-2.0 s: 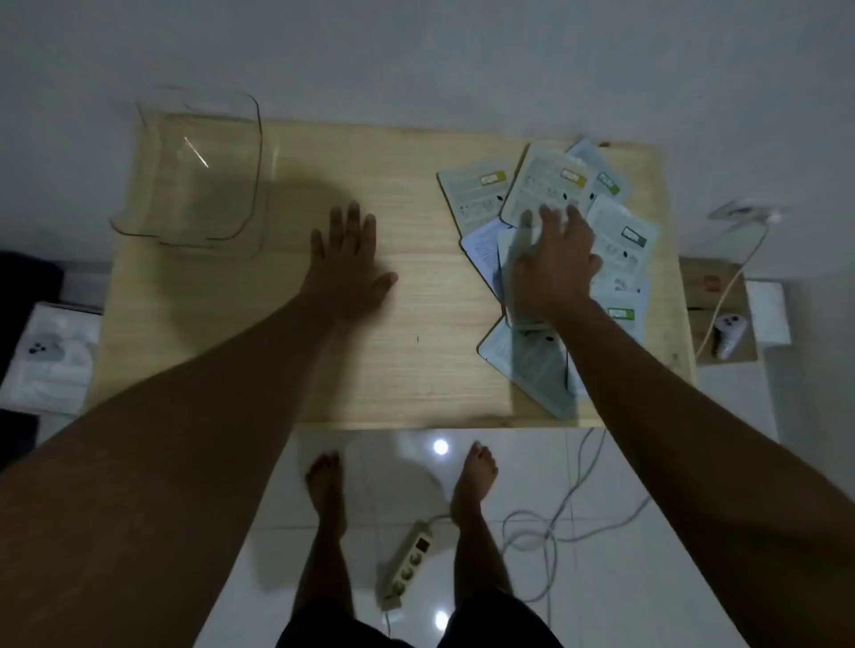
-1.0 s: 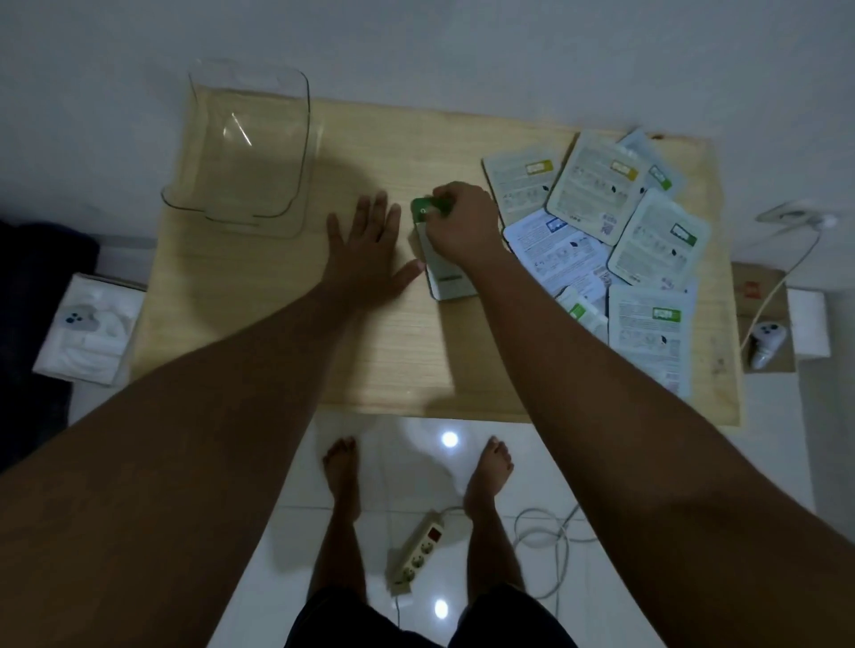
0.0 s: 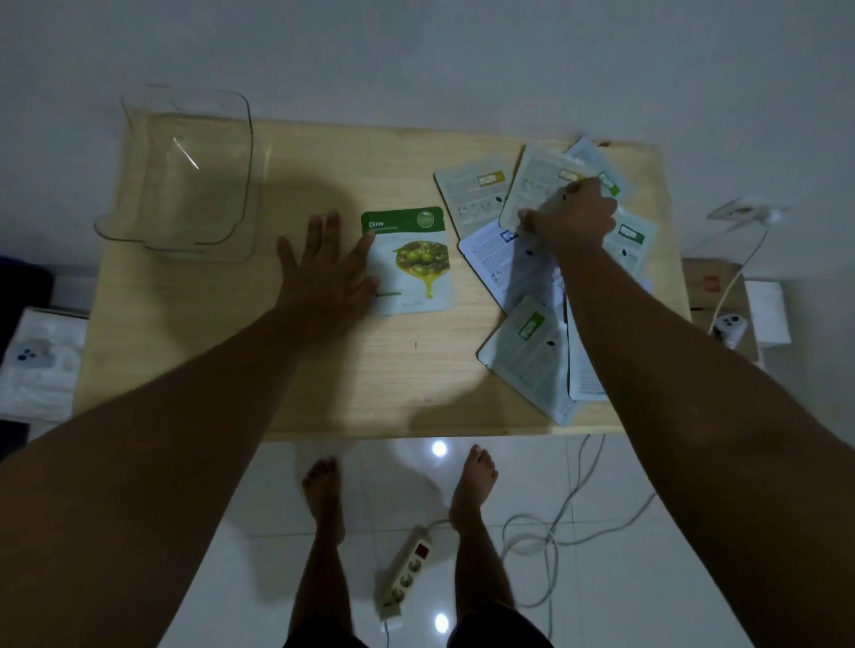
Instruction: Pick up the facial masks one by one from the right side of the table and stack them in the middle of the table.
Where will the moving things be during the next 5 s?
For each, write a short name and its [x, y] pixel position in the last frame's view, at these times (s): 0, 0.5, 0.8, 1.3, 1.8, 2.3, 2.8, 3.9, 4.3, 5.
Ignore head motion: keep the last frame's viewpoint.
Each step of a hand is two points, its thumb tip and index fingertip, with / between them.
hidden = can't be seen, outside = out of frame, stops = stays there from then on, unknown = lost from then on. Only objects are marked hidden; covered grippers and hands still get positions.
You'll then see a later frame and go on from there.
yellow honey facial mask packet: [545, 191] [456, 205] [412, 241] [376, 261] [367, 264] [367, 264] [367, 264] hidden hidden hidden
blue blueberry facial mask packet: [510, 265] [510, 265] [510, 265] [510, 265] [502, 261] [494, 199] [386, 244] [406, 296] stops
yellow honey facial mask packet: [474, 196] [474, 196] [474, 196] [474, 196] [474, 196] [474, 196] [474, 196] [476, 197] [409, 211] [398, 241]
left hand: [372, 281]/[366, 233] [373, 279]/[366, 233] [376, 278]/[367, 234] [375, 273]/[367, 228] [377, 275]/[368, 230] [376, 275]/[368, 230] [371, 271]/[359, 227] [372, 273]/[363, 224] [366, 261]/[364, 221] [369, 259]/[369, 221]
right hand: [520, 208]/[571, 195] [457, 225]/[463, 178] [388, 269]/[396, 230] [406, 275]/[400, 250] [492, 271]/[541, 232] [496, 187]/[501, 169] [410, 265]/[405, 246] [486, 225]/[515, 196] [412, 259]/[415, 224] [407, 288]/[404, 235]

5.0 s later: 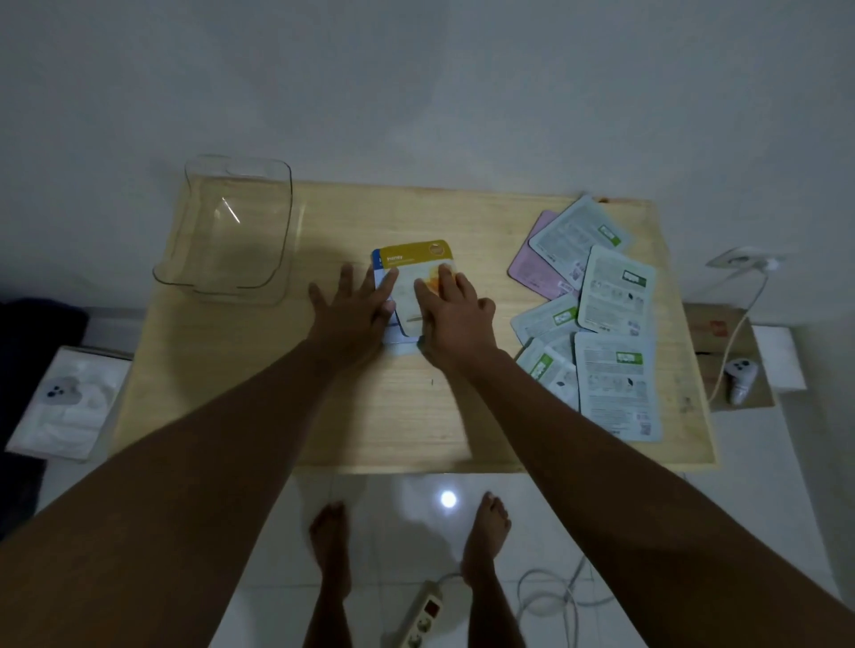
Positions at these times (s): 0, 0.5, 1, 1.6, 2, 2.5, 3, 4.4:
yellow honey facial mask packet: [417, 286] [435, 285] [435, 285] [435, 285] [435, 285] hidden hidden hidden
green olive facial mask packet: [616, 293] [616, 293] [621, 292] [575, 262] [434, 253] [429, 283] stops
green cucumber facial mask packet: [578, 239] [578, 239] [578, 239] [578, 239] [578, 239] [578, 239] [578, 239] [458, 241]
left hand: [390, 302]/[391, 268] [408, 305]/[399, 268] [406, 305]/[399, 268] [407, 305]/[400, 269] [411, 305]/[402, 268] [400, 297]/[392, 261] stops
right hand: [424, 329]/[422, 280] [531, 257]/[550, 245] [587, 292]/[582, 275] [593, 262]/[617, 240] [419, 267]/[431, 248] [432, 295]/[441, 270] [444, 285]/[449, 251] [454, 265]/[456, 243]

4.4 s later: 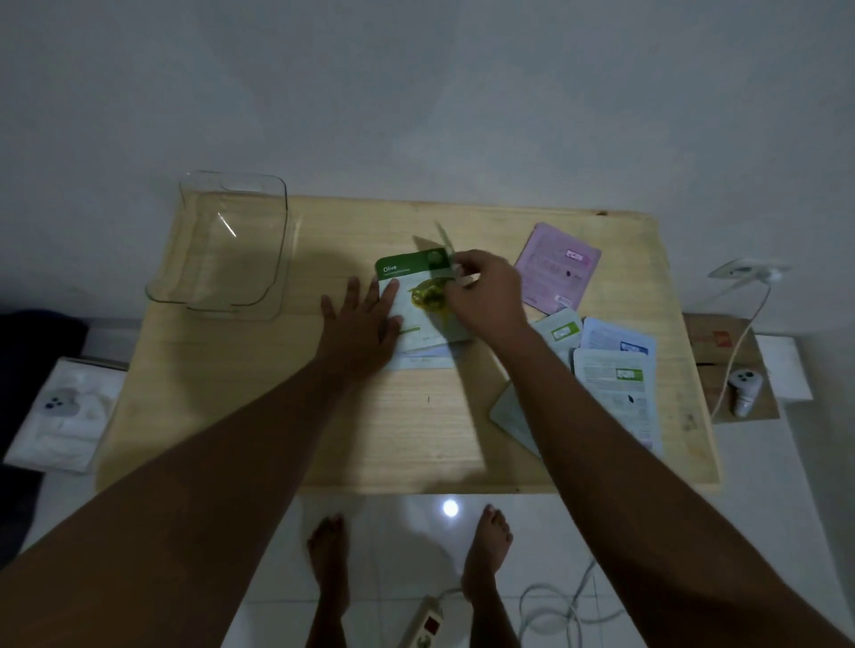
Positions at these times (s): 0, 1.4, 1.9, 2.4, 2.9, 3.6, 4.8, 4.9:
green cucumber facial mask packet: [452, 261] [387, 288] [387, 288] [387, 288] [387, 288] [387, 288] hidden hidden
pink pomegranate facial mask packet: [556, 270] [551, 267] [501, 243] [426, 285] [425, 287] [392, 323] stops
green aloe vera facial mask packet: [518, 414] [518, 414] [518, 414] [518, 414] [518, 414] [559, 439] [424, 314] [424, 305]
left hand: [397, 318]/[392, 282] [406, 322]/[394, 279] [407, 322]/[396, 277] [406, 322]/[392, 283] [391, 315]/[397, 273] [411, 336]/[397, 290] stops
right hand: [450, 282]/[452, 259] [525, 278]/[580, 264] [498, 245]/[499, 230] [437, 297]/[429, 281] [425, 313]/[431, 286] [503, 390]/[537, 342] [406, 242]/[413, 241] [437, 264]/[433, 244]

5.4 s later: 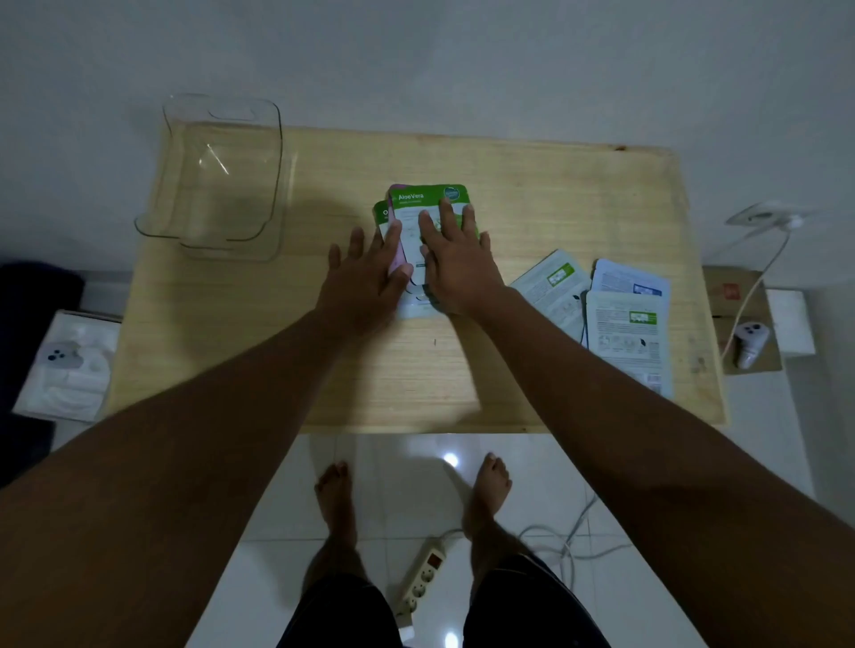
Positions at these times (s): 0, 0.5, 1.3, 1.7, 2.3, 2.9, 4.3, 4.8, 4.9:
green cucumber facial mask packet: [553, 291] [562, 311] [548, 247] [461, 210] [436, 231] [442, 243] [442, 243] [442, 243] hidden
green aloe vera facial mask packet: [628, 339] [628, 339] [628, 339] [628, 339] [628, 339] [628, 339] [594, 290] [437, 238] [446, 228]
right hand: [426, 250]/[429, 214] [515, 304]/[544, 259] [542, 212]/[551, 200] [440, 185]/[449, 168] [441, 245]/[442, 218] [513, 266]/[511, 219] [589, 254]/[588, 258] [415, 169]/[431, 178] [441, 181]/[440, 173]

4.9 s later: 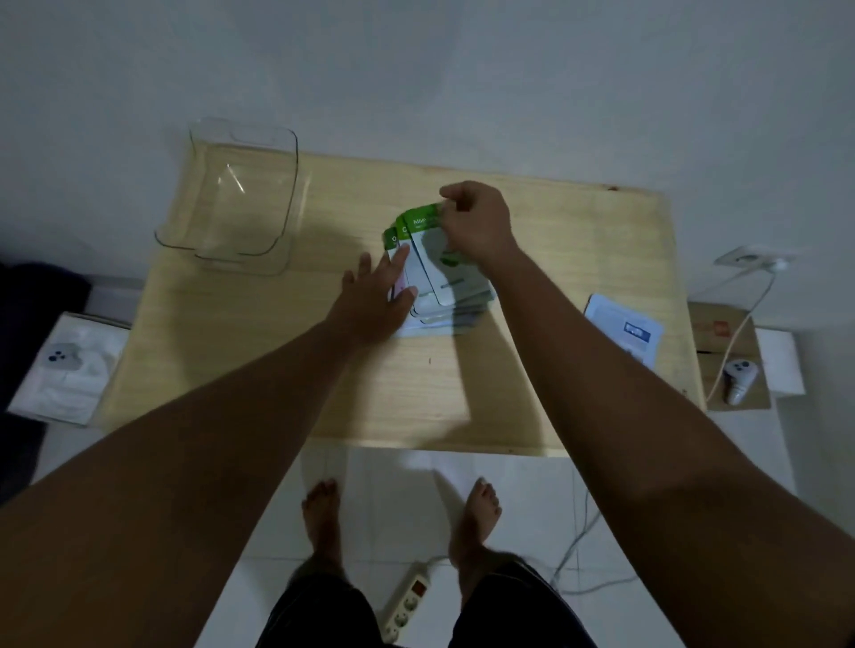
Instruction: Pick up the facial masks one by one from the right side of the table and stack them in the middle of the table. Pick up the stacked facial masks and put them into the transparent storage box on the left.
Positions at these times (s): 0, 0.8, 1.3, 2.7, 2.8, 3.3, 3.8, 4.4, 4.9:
blue blueberry facial mask packet: [624, 331] [624, 331] [632, 362] [446, 233] [429, 242] [433, 243] [440, 242] [440, 249] [439, 228]
left hand: [413, 288]/[403, 245] [413, 285]/[405, 248] [412, 284]/[404, 247] [413, 284]/[405, 248] [411, 285]/[401, 250] [409, 283]/[393, 244] [390, 237]/[365, 263] [425, 264]/[406, 268] [410, 250]/[402, 256]
right hand: [443, 210]/[442, 203] [489, 267]/[504, 237] [593, 334]/[610, 309] [430, 205]/[432, 198] [410, 207]/[416, 209] [427, 264]/[433, 226] [459, 245]/[488, 245] [435, 265]/[465, 264] [433, 247]/[445, 266]

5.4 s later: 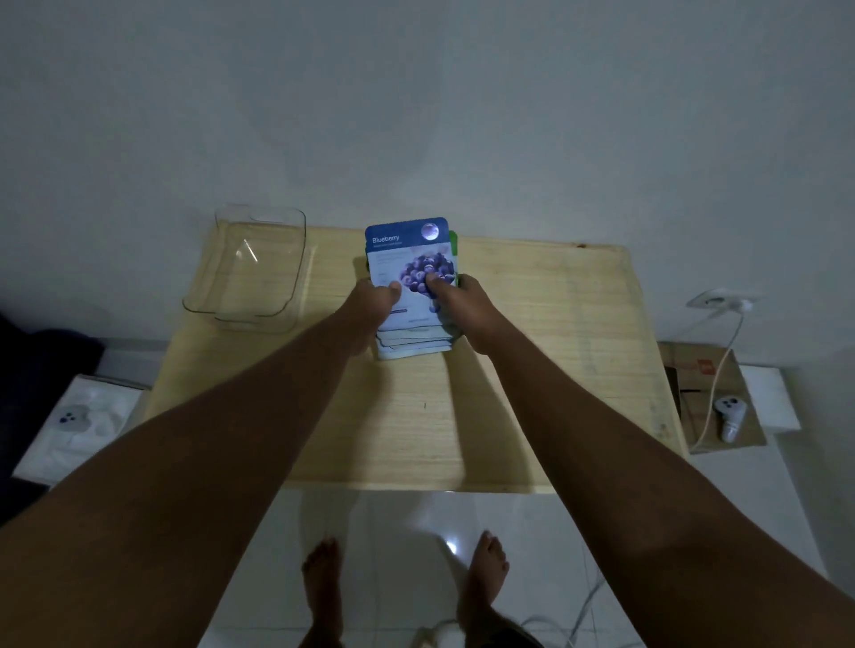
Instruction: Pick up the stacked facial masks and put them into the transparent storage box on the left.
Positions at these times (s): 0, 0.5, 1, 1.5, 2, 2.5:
blue blueberry facial mask packet: [412, 273] [285, 181] [246, 198] [270, 213] [275, 221] [273, 223]
left hand: [401, 284]/[397, 287] [266, 199]/[255, 194] [223, 202]/[205, 176] [250, 215]/[231, 189] [250, 218]/[235, 199] [250, 222]/[236, 205]
right hand: [430, 273]/[430, 291] [302, 194]/[318, 198] [260, 206]/[281, 188] [283, 215]/[307, 198] [292, 227]/[331, 204] [292, 224]/[324, 203]

